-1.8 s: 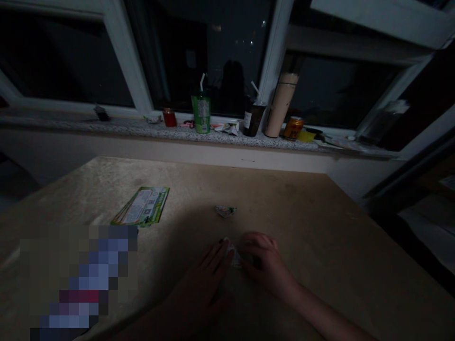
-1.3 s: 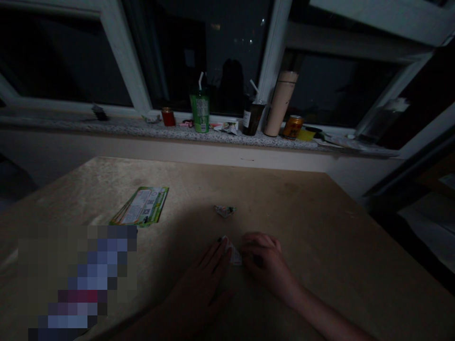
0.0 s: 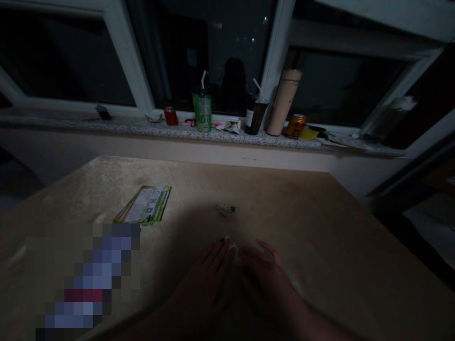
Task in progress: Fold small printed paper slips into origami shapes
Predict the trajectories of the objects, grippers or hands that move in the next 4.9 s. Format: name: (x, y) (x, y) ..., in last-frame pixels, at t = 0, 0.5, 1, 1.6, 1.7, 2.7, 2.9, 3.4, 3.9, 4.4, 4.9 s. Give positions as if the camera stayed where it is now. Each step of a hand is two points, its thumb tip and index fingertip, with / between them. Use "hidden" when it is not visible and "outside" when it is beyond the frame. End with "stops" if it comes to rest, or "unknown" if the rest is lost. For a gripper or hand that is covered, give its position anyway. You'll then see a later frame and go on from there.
left hand: (235, 290)/(238, 251) (232, 300)/(240, 253) (234, 301)/(240, 253) (234, 301)/(241, 255) (233, 300)/(241, 254) (234, 304)/(240, 255) (234, 302)/(241, 255) (225, 272)/(237, 250) (220, 270)/(219, 257) (219, 261)/(224, 262) (223, 253)/(223, 258)
right hand: (244, 275)/(233, 268) (249, 266)/(241, 260) (249, 267)/(241, 265) (249, 261)/(238, 257) (249, 262)/(238, 259) (253, 267)/(245, 268) (251, 268)/(247, 272) (243, 264)/(242, 263) (244, 260)/(242, 263) (245, 258)/(245, 264) (237, 262)/(240, 257)

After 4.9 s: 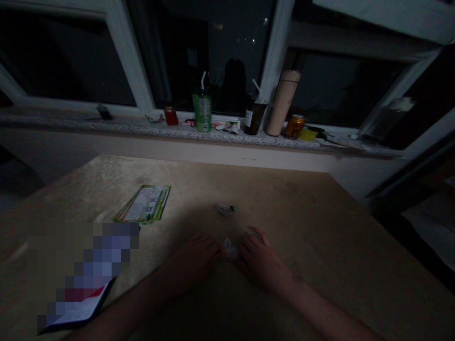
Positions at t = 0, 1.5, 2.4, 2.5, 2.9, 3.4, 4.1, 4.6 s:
left hand: (221, 252)/(221, 257) (221, 243)/(224, 244) (239, 308)/(235, 254) (237, 311)/(236, 253) (234, 314)/(237, 256) (235, 315)/(238, 256) (215, 297)/(229, 256) (206, 306)/(223, 256)
right hand: (235, 261)/(238, 256) (240, 252)/(236, 253) (238, 248)/(237, 251) (239, 250)/(236, 251) (238, 248)/(238, 246) (239, 269)/(232, 263) (244, 264)/(237, 263) (244, 266)/(235, 262)

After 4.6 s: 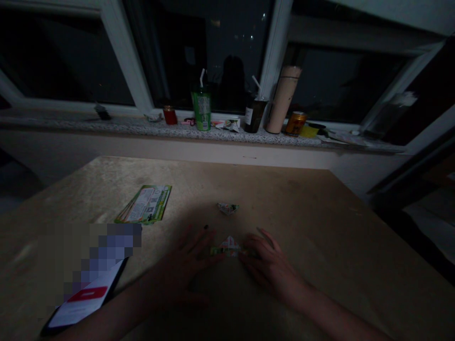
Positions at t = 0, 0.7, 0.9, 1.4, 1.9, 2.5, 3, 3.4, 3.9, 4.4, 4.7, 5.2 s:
small printed paper slip folded into a triangle: (229, 247) (228, 248) (227, 248) (228, 249) (230, 249) (229, 248) (231, 248) (231, 247) (236, 253) (237, 260) (238, 258) (240, 255)
left hand: (210, 305)/(226, 256) (200, 299)/(218, 256) (204, 306)/(219, 256) (207, 305)/(219, 259) (207, 295)/(220, 256) (207, 299)/(219, 261) (225, 260)/(227, 243) (227, 252)/(226, 241) (221, 251)/(229, 254) (221, 278)/(235, 262) (230, 280)/(245, 263) (239, 305)/(251, 265)
right hand: (247, 264)/(238, 261) (246, 262)/(236, 259) (247, 263)/(235, 260) (251, 266)/(239, 261) (256, 264)/(244, 263) (255, 265)/(242, 262) (254, 266)/(242, 263) (252, 264)/(242, 259) (251, 256)/(250, 258) (250, 255)/(250, 259) (250, 254)/(249, 257) (249, 252)/(251, 254)

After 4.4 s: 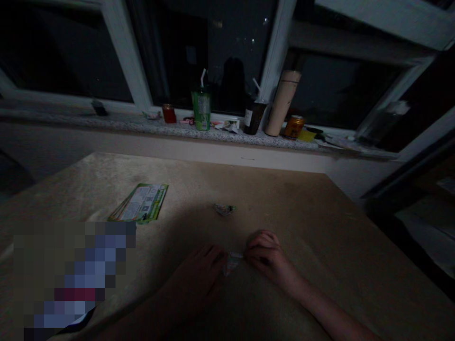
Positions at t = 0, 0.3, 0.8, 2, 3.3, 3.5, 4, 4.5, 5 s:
small printed paper slip folded into a triangle: (232, 261) (234, 260) (235, 257) (237, 256) (237, 256) (237, 256) (237, 257) (236, 257) (220, 256)
left hand: (215, 280)/(231, 263) (225, 282)/(240, 265) (233, 308)/(246, 267) (234, 306)/(247, 264) (237, 306)/(248, 265) (236, 306)/(246, 265) (235, 303)/(245, 266) (233, 297)/(245, 265) (217, 258)/(229, 252)
right hand: (246, 257)/(246, 261) (246, 256)/(245, 259) (245, 254)/(247, 256) (247, 257)/(245, 255) (246, 258)/(246, 254) (247, 258)/(246, 255) (250, 256)/(247, 255) (245, 255)/(247, 253) (225, 265)/(224, 266)

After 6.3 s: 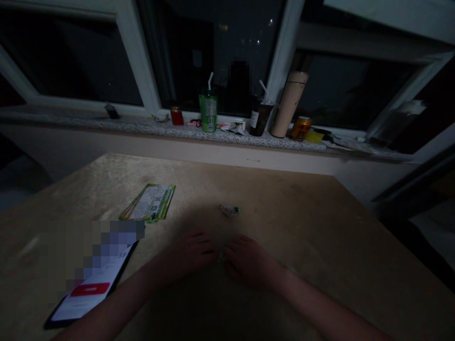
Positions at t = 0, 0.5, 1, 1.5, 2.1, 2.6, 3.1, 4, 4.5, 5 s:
left hand: (211, 256)/(214, 264) (213, 254)/(219, 261) (218, 249)/(222, 252) (216, 248)/(220, 242) (216, 244)/(222, 226) (214, 243)/(219, 226) (214, 243)/(219, 226) (213, 250)/(220, 226) (210, 249)/(221, 229) (210, 251)/(223, 234)
right hand: (225, 265)/(228, 262) (224, 266)/(226, 261) (222, 262)/(223, 259) (223, 257)/(225, 261) (222, 256)/(225, 262) (223, 257)/(227, 262) (220, 256)/(226, 263) (222, 255)/(226, 263) (223, 256)/(227, 263) (228, 252)/(229, 262)

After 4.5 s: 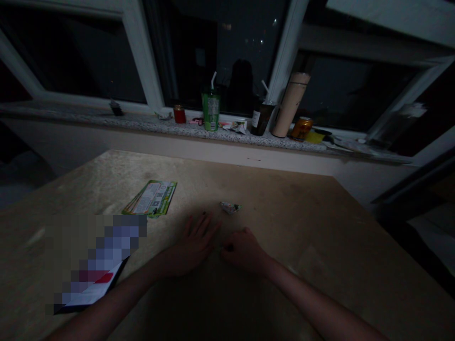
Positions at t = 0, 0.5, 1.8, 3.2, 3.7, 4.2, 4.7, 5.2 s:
small printed paper slip folded into a triangle: (219, 248) (221, 247) (230, 248) (230, 246) (230, 244) (228, 248) (226, 255) (227, 256)
left hand: (210, 244)/(220, 226) (210, 246)/(223, 230) (223, 256)/(227, 239) (220, 250)/(230, 233) (230, 262)/(233, 230) (226, 257)/(232, 230) (223, 250)/(232, 236) (220, 257)/(234, 242)
right hand: (222, 251)/(226, 258) (228, 247)/(228, 257) (237, 246)/(237, 231) (228, 262)/(226, 235) (222, 257)/(229, 234) (225, 253)/(226, 234) (232, 252)/(227, 241) (236, 256)/(226, 248)

